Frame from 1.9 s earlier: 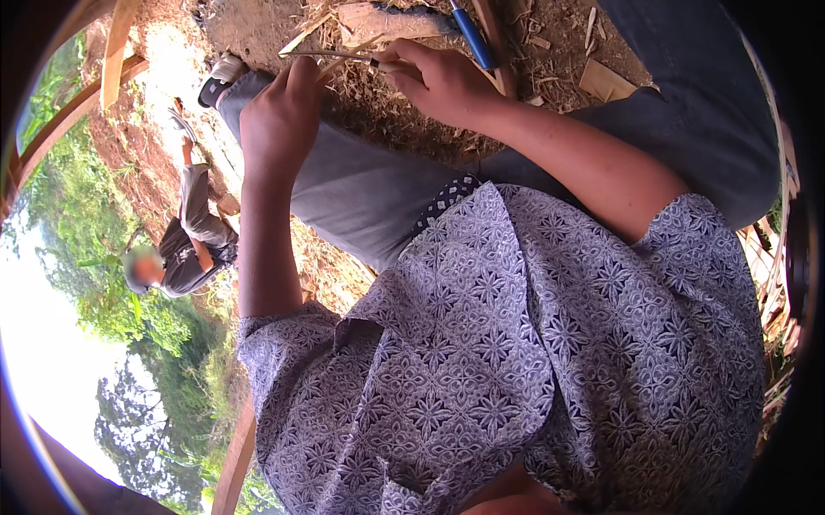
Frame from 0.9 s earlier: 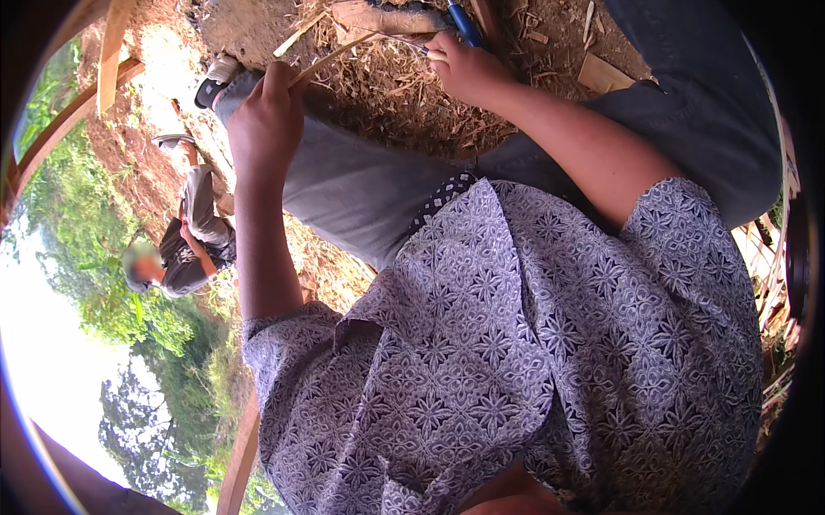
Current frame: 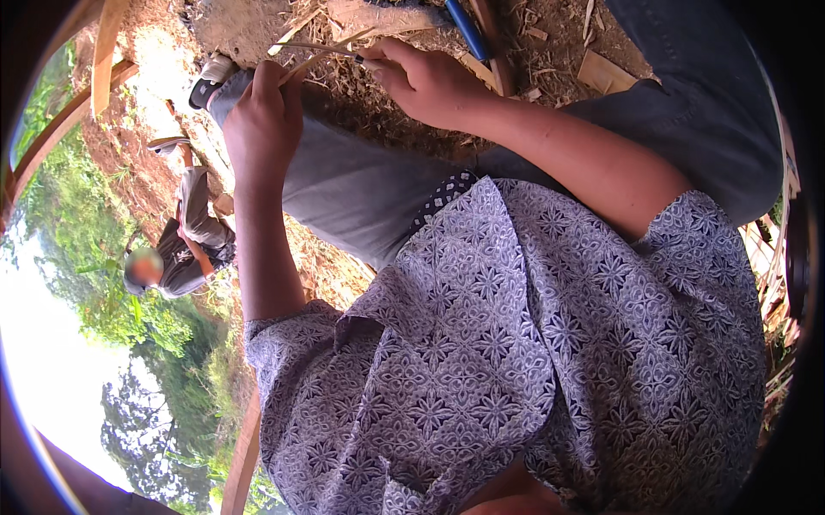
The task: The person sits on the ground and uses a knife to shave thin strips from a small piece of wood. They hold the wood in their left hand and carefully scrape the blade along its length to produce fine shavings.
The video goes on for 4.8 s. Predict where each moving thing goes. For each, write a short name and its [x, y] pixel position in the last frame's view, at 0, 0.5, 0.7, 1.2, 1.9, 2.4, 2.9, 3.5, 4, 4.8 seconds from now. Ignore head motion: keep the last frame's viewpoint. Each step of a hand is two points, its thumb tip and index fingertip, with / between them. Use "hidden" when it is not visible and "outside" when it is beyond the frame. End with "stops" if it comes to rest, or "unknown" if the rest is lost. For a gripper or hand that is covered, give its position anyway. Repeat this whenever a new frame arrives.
small carving knife with wooden handle: [348, 54] [375, 52] [390, 45] [363, 53] [364, 58] [389, 45] [366, 55] [366, 61] [369, 56] [384, 56]
left hand: [296, 74]/[282, 84] [294, 77]/[281, 89] [297, 73]/[279, 85] [293, 76]/[276, 87] [296, 80]/[278, 94] [293, 80]/[277, 96] [294, 78]/[277, 93] [291, 81]/[278, 99] [291, 77]/[277, 91] [295, 86]/[280, 101]
right hand: [382, 74]/[372, 54] [391, 65]/[386, 51] [399, 57]/[395, 43] [392, 67]/[386, 52] [394, 69]/[390, 54] [399, 55]/[398, 44] [390, 66]/[382, 46] [398, 80]/[389, 62] [408, 71]/[401, 52] [408, 74]/[400, 54]

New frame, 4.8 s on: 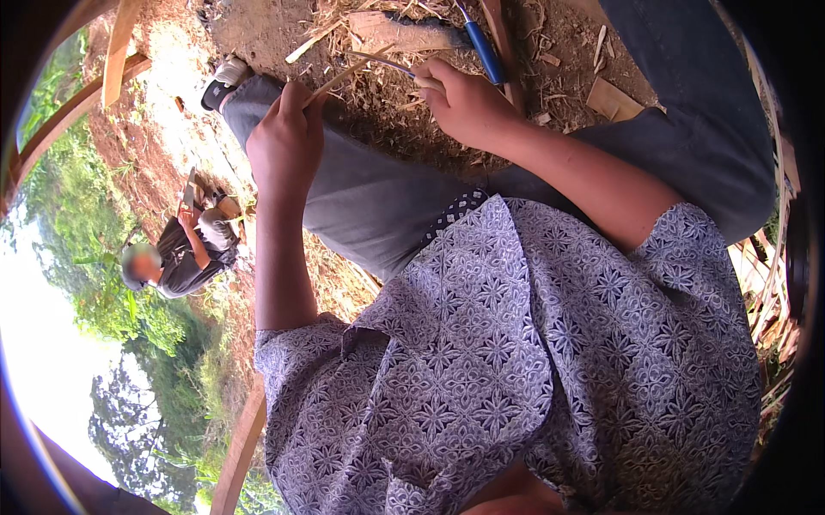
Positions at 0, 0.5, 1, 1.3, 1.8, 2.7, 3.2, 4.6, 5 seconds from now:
small carving knife with wooden handle: [405, 72] [389, 76] [414, 63] [404, 67] [398, 71] [414, 61] [396, 68] [417, 62] [422, 57]
thin wooden stick: [344, 75] [348, 74] [355, 69] [354, 70] [357, 68] [358, 66] [354, 70] [365, 66] [362, 62]
left hand: [319, 94]/[304, 107] [330, 92]/[310, 103] [333, 91]/[315, 97] [331, 90]/[314, 96] [334, 90]/[316, 96] [333, 92]/[316, 96] [327, 90]/[315, 92] [331, 96]/[324, 95] [326, 85]/[320, 83]
right hand: [427, 91]/[420, 71] [425, 92]/[417, 74] [427, 83]/[423, 64] [426, 86]/[421, 69] [425, 90]/[417, 71] [434, 86]/[429, 70] [424, 84]/[417, 66] [437, 81]/[430, 63] [438, 74]/[434, 59]

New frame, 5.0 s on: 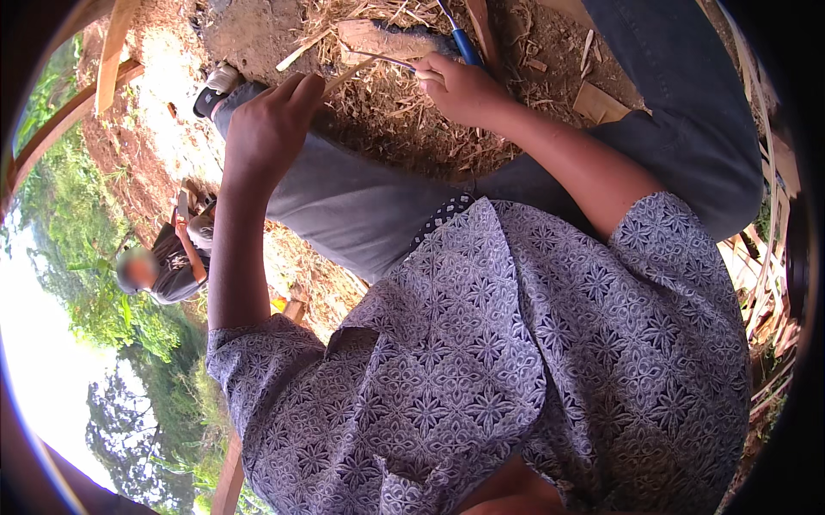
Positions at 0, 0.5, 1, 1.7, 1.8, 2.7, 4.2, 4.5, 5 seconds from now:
small carving knife with wooden handle: [407, 67] [388, 71] [381, 75] [368, 79] [395, 73] [369, 80] [370, 85] [397, 75] [375, 82]
left hand: [314, 98]/[308, 96] [308, 94]/[303, 94] [307, 93]/[304, 91] [326, 91]/[316, 99] [327, 94]/[316, 101] [328, 93]/[316, 99] [336, 108]/[327, 107] [338, 111]/[330, 110] [329, 108]/[320, 108]
right hand: [422, 83]/[419, 68] [409, 87]/[403, 70] [412, 89]/[404, 71] [398, 101]/[392, 84] [407, 93]/[401, 76] [398, 99]/[393, 84] [405, 97]/[400, 81] [417, 92]/[414, 76] [401, 96]/[395, 82]

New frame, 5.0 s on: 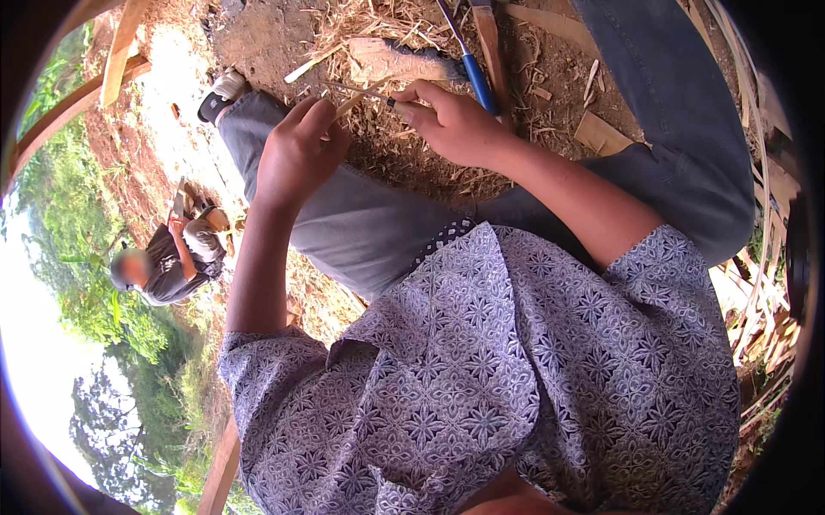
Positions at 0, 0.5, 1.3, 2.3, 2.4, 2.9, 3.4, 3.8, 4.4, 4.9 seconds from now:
small carving knife with wooden handle: [383, 99] [368, 107] [399, 91] [408, 79] [403, 85] [379, 76] [419, 79] [401, 92] [374, 95] [407, 94]
thin wooden stick: [355, 99] [351, 102] [343, 89] [354, 51] [338, 69] [351, 71] [335, 80] [339, 84] stops
left hand: [338, 122]/[329, 122] [337, 116]/[330, 115] [325, 108]/[313, 108] [312, 70]/[291, 53] [319, 60]/[300, 38] [335, 63]/[323, 60] [319, 84]/[308, 80] [326, 91]/[315, 88] [324, 98]/[317, 96] [323, 99]/[313, 96]
right hand: [408, 115]/[402, 100] [416, 118]/[410, 103] [408, 121]/[404, 106] [424, 92]/[421, 86] [423, 95]/[420, 88] [402, 100]/[396, 75] [435, 98]/[433, 81] [417, 110]/[414, 93] [409, 115]/[402, 94] [415, 116]/[411, 95]

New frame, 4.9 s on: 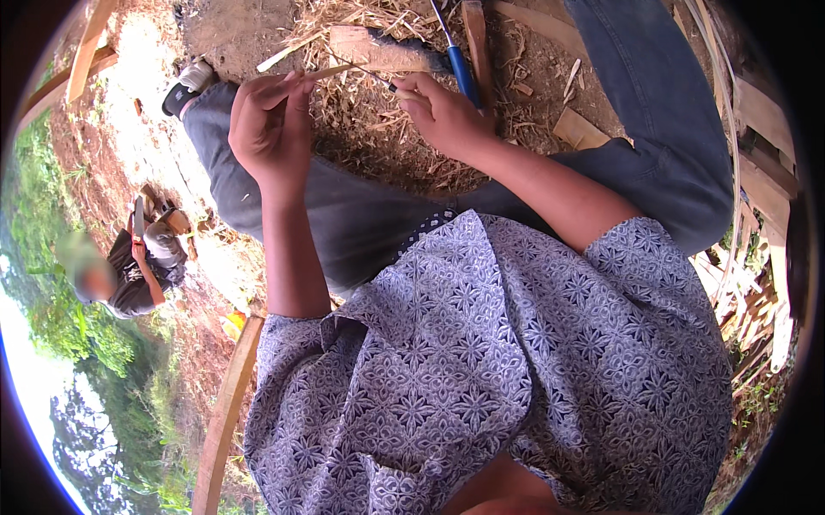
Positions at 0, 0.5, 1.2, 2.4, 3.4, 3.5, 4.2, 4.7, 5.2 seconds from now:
small carving knife with wooden handle: [388, 85] [382, 82] [387, 83] [433, 13] [364, 6] [371, 15] [372, 110] [383, 105] [375, 123]
thin wooden stick: [329, 72] [329, 75] [327, 80] [391, 79] [321, 35] [330, 48] [364, 93] [362, 95] [367, 90]
left hand: [306, 85]/[296, 81] [299, 90]/[292, 88] [301, 96]/[295, 94] [397, 164]/[383, 160] [284, 64]/[277, 56] [297, 62]/[293, 55] [369, 141]/[362, 135] [376, 146]/[365, 140] [379, 149]/[368, 143]
right hand: [395, 107]/[391, 86] [401, 104]/[400, 86] [405, 102]/[400, 86] [402, 32]/[407, 28] [364, 25]/[372, 6] [373, 29]/[378, 10] [390, 119]/[386, 106] [391, 111]/[404, 113] [384, 120]/[397, 121]

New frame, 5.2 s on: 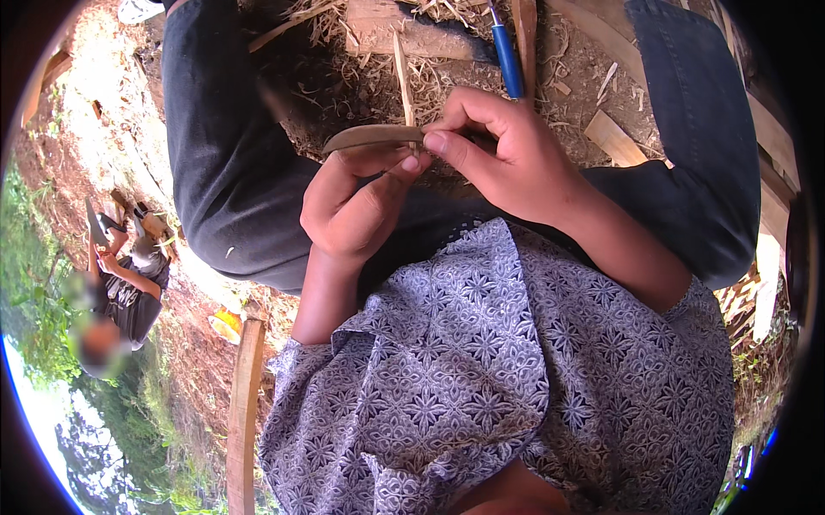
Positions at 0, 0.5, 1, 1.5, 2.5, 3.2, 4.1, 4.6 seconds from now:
small carving knife with wooden handle: [412, 134] [425, 90] [419, 100] [397, 109] [383, 106] [384, 108] [408, 84] [432, 65]
thin wooden stick: [405, 91] [400, 92] [399, 94] [410, 100] [405, 93] [403, 88] [409, 87] [424, 87]
left hand: [420, 168]/[412, 165] [402, 149]/[396, 153] [390, 143]/[389, 146] [399, 140]/[401, 150] [392, 129]/[389, 141] [384, 121]/[382, 132] [396, 121]/[403, 128] [411, 115]/[408, 117]
right hand: [427, 133]/[439, 131] [432, 104]/[447, 107] [433, 107]/[450, 109] [422, 109]/[435, 102] [414, 101]/[428, 95] [413, 107]/[428, 102] [424, 85]/[438, 83] [431, 75]/[443, 73]

